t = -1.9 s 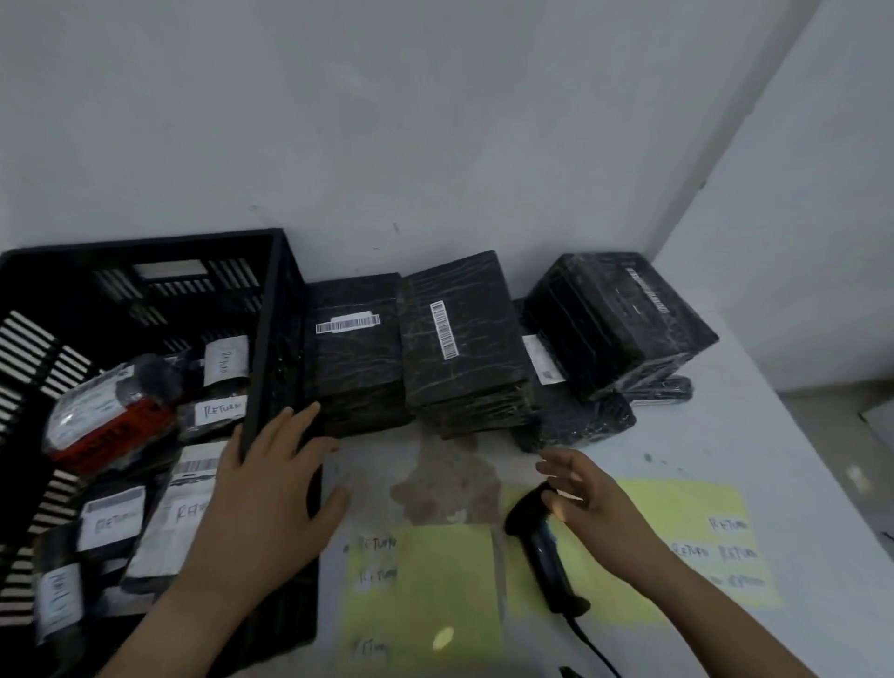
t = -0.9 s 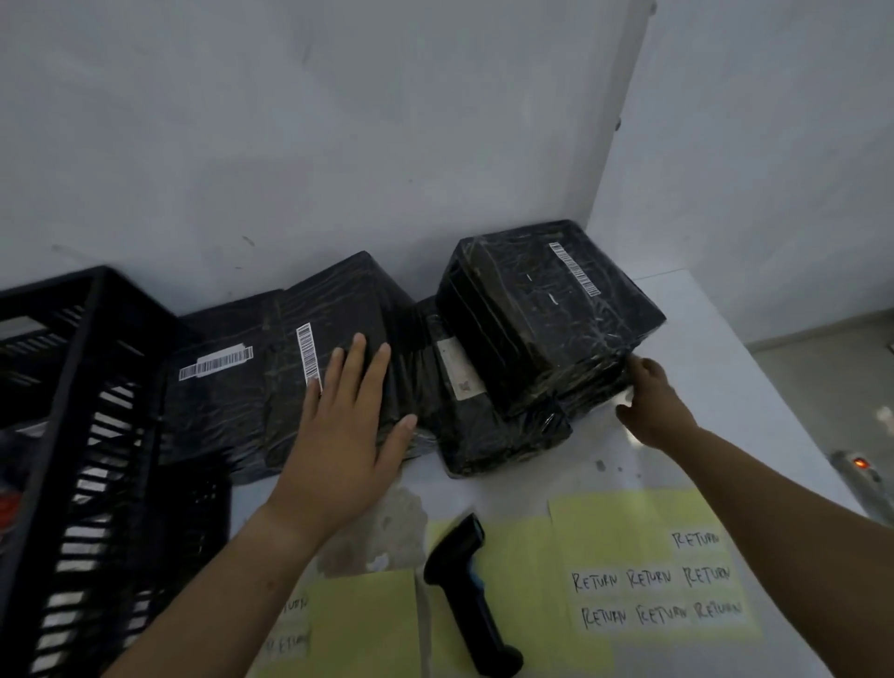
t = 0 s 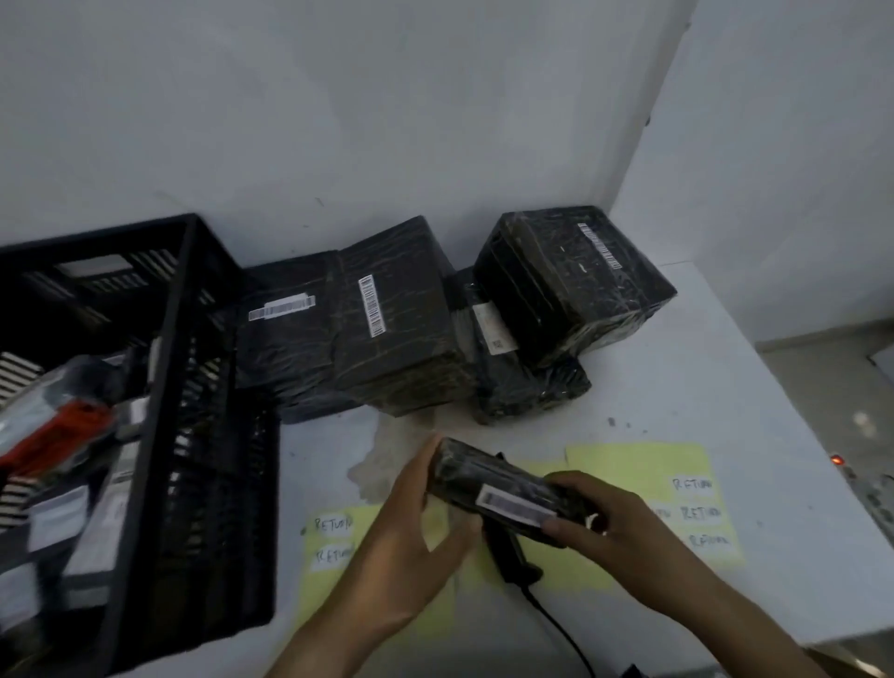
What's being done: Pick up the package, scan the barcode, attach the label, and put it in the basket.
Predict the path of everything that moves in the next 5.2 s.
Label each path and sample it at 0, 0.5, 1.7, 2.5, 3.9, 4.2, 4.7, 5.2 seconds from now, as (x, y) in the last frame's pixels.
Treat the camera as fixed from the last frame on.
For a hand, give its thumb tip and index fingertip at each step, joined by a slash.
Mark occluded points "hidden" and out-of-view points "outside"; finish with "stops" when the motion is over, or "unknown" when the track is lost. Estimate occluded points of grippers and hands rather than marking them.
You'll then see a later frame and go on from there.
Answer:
slim black wrapped package: (508, 493) (324, 545) (340, 471) (330, 468) (305, 522) (309, 522) (325, 618) (314, 650)
black handheld barcode scanner: (506, 548) (485, 505) outside outside (474, 506) (468, 511) (393, 549) (393, 549)
left hand: (481, 513)/(449, 430) (275, 566)/(259, 522) (267, 486)/(290, 475) (256, 485)/(280, 477) (233, 546)/(251, 534) (237, 546)/(255, 533) (250, 630)/(270, 617) (243, 666)/(267, 647)
right hand: (542, 524)/(536, 496) (471, 555)/(510, 515) outside outside (499, 544)/(520, 497) (484, 544)/(521, 492) (386, 511)/(385, 507) (338, 528)/(351, 515)

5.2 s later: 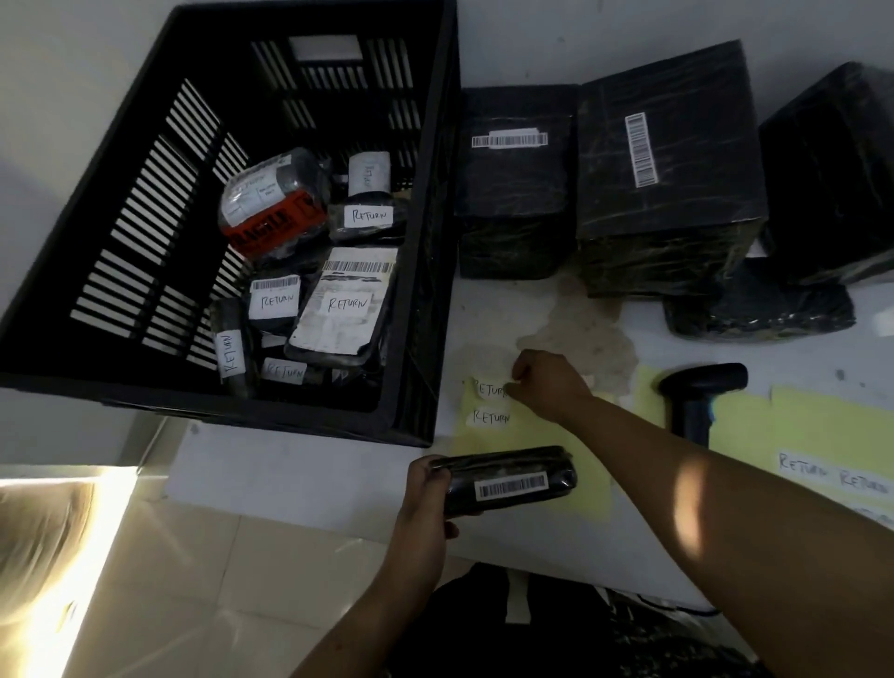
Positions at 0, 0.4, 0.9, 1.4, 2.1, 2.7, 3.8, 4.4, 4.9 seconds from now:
slim black wrapped package: (503, 479) (499, 474) (505, 472) (563, 413) (573, 385) (572, 392) (597, 391) (656, 387) (669, 358)
white RETURN label: (492, 390) (485, 393) (535, 344) (629, 394) (601, 402) (600, 398) (602, 402) (692, 404) (714, 372)
left hand: (438, 470)/(460, 462) (437, 467)/(455, 458) (444, 449)/(451, 440) (490, 374)/(514, 395) (515, 365)/(520, 363) (526, 366)/(527, 370) (568, 369)/(539, 365) (636, 369)/(602, 361) (633, 340)/(621, 342)
right hand: (508, 388)/(519, 380) (500, 391)/(511, 388) (548, 341)/(549, 353) (645, 389)/(657, 418) (612, 396)/(649, 413) (603, 396)/(640, 409) (631, 386)/(672, 363) (734, 373)/(766, 366) (764, 397)/(798, 304)

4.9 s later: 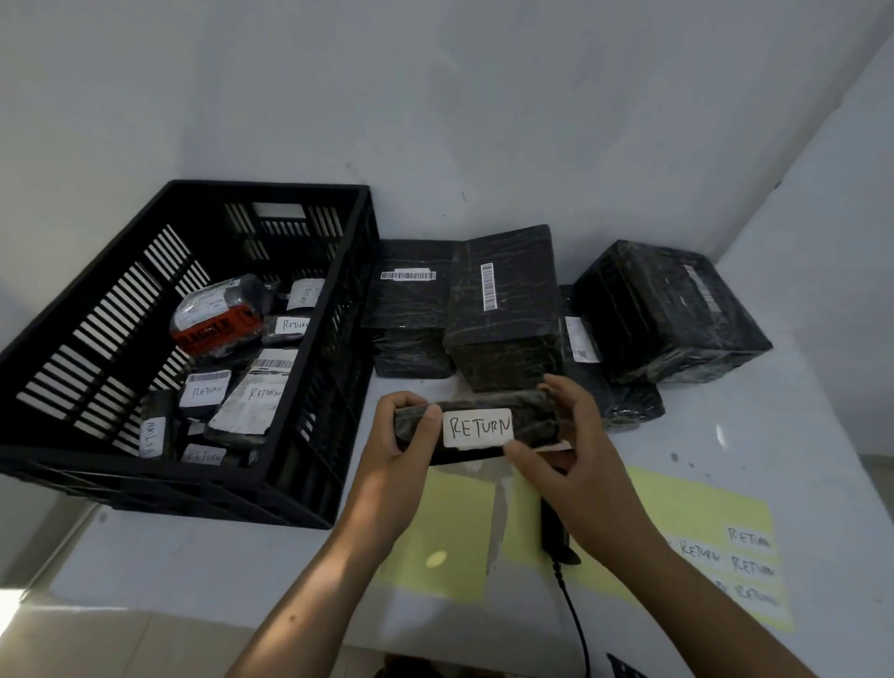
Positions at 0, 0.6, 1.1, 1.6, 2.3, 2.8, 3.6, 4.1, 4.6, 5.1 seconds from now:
slim black wrapped package: (478, 426) (439, 374) (236, 300) (288, 261) (287, 273) (296, 275) stops
large black wrapped box: (503, 306) (503, 306) (503, 306) (503, 306) (503, 306) (503, 306) (503, 306) (503, 306) (505, 305) (523, 340)
white RETURN label: (478, 428) (438, 368) (219, 291) (286, 255) (283, 264) hidden hidden hidden hidden hidden
left hand: (436, 409)/(433, 412) (357, 357)/(356, 330) (81, 305)/(89, 293) (131, 269)/(145, 252) (137, 266)/(153, 257) (139, 275)/(146, 267) (361, 382)/(358, 356) (388, 370)/(383, 352) (474, 323)/(473, 312) (387, 284)/(387, 288)
right hand: (510, 444)/(536, 385) (477, 412)/(498, 358) (240, 318)/(273, 278) (296, 275)/(319, 271) (301, 288)/(299, 271) (264, 264)/(261, 221) (492, 459)/(500, 412) (542, 295)/(580, 298) (538, 303)/(552, 306) (620, 350)/(592, 345)

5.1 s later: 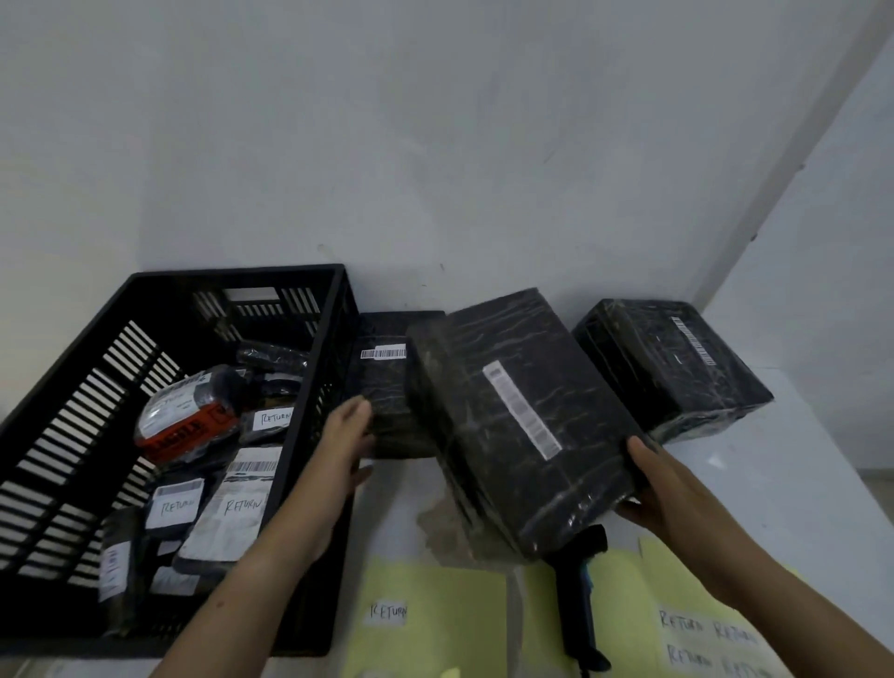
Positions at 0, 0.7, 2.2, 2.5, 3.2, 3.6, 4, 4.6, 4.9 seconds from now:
black handheld barcode scanner: (577, 590) (580, 593) hidden hidden hidden (636, 571) (631, 572) (643, 551) (643, 551)
large black wrapped box: (520, 422) (440, 507) hidden hidden hidden (479, 530) (513, 592) (523, 587) (523, 587)
left hand: (369, 394)/(370, 389) (367, 532)/(364, 518) unknown
right hand: (628, 448)/(596, 434) (566, 582)/(610, 571) unknown

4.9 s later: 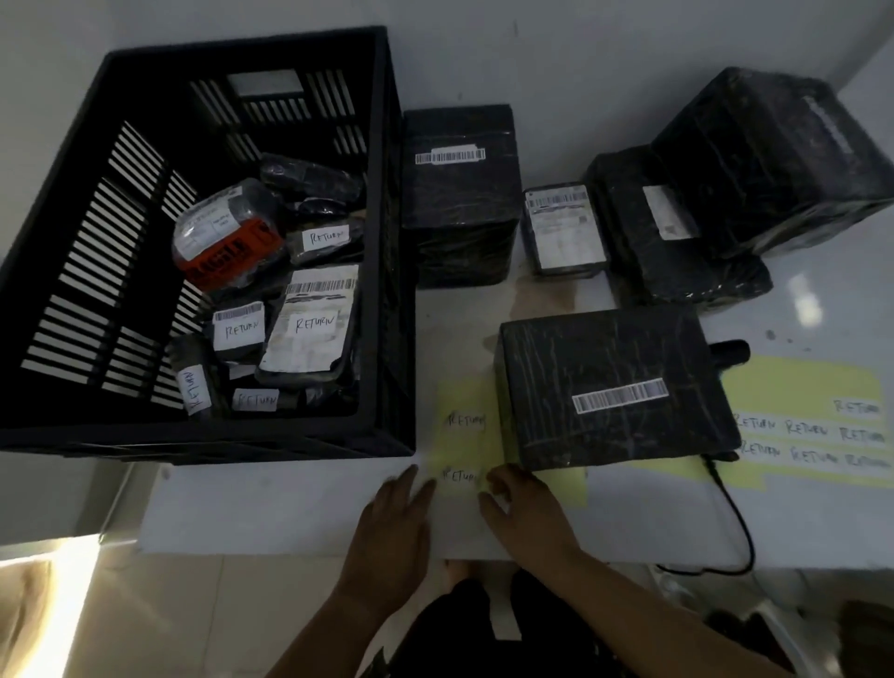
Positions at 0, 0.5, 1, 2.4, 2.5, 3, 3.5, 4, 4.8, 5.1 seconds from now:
large black wrapped box: (615, 389) (615, 389) (615, 389) (595, 393) (595, 392) (597, 391) (623, 356) (405, 8) (163, 295) (187, 304)
white RETURN label: (461, 475) (461, 485) (551, 453) (599, 350) (599, 350) (600, 351) (634, 312) outside (123, 252) (148, 261)
left hand: (423, 534)/(428, 505) (409, 563)/(427, 499) (481, 470)/(479, 481) (592, 343)/(549, 321) (583, 339)/(548, 316) (545, 333)/(527, 301) (570, 357)/(548, 328) (205, 1)/outside (7, 315)/outside (64, 330)/(37, 277)
right hand: (479, 494)/(486, 486) (479, 490)/(479, 492) (575, 453)/(586, 475) (614, 338)/(678, 300) (615, 337)/(670, 298) (652, 330)/(698, 287) (729, 359)/(726, 327) (574, 53)/outside (168, 290)/(206, 215) (182, 304)/(232, 231)

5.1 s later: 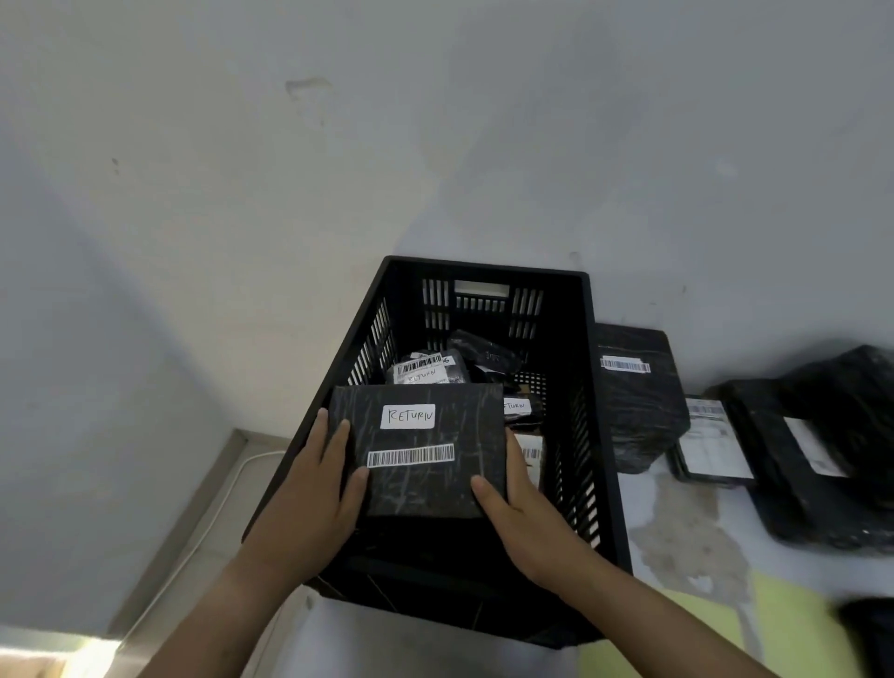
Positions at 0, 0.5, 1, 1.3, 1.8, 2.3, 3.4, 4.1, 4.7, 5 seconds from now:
black handheld barcode scanner: (869, 629) (869, 629) (869, 629) (869, 629) (869, 629) (869, 629) (862, 659) outside outside outside
large black wrapped box: (416, 453) (382, 475) (424, 477) stops
medium black wrapped box: (638, 393) (638, 393) (638, 393) (638, 393) (646, 394) (709, 432) (817, 574) (811, 574) (808, 588) (809, 588)
white RETURN label: (408, 417) (380, 434) (394, 434) stops
left hand: (364, 468)/(345, 419) (500, 447)/(491, 406) (685, 419)/(653, 388) (645, 440)/(612, 395) (647, 437)/(627, 405) (682, 483)/(646, 448) (844, 660)/(738, 563) (829, 656)/(737, 569) outside/(749, 598) outside/(748, 597)
right hand: (473, 473)/(506, 417) (561, 477)/(585, 411) (751, 458)/(759, 426) (701, 404)/(708, 404) (699, 422)/(682, 414) (787, 494)/(773, 464) (864, 643)/outside outside outside outside

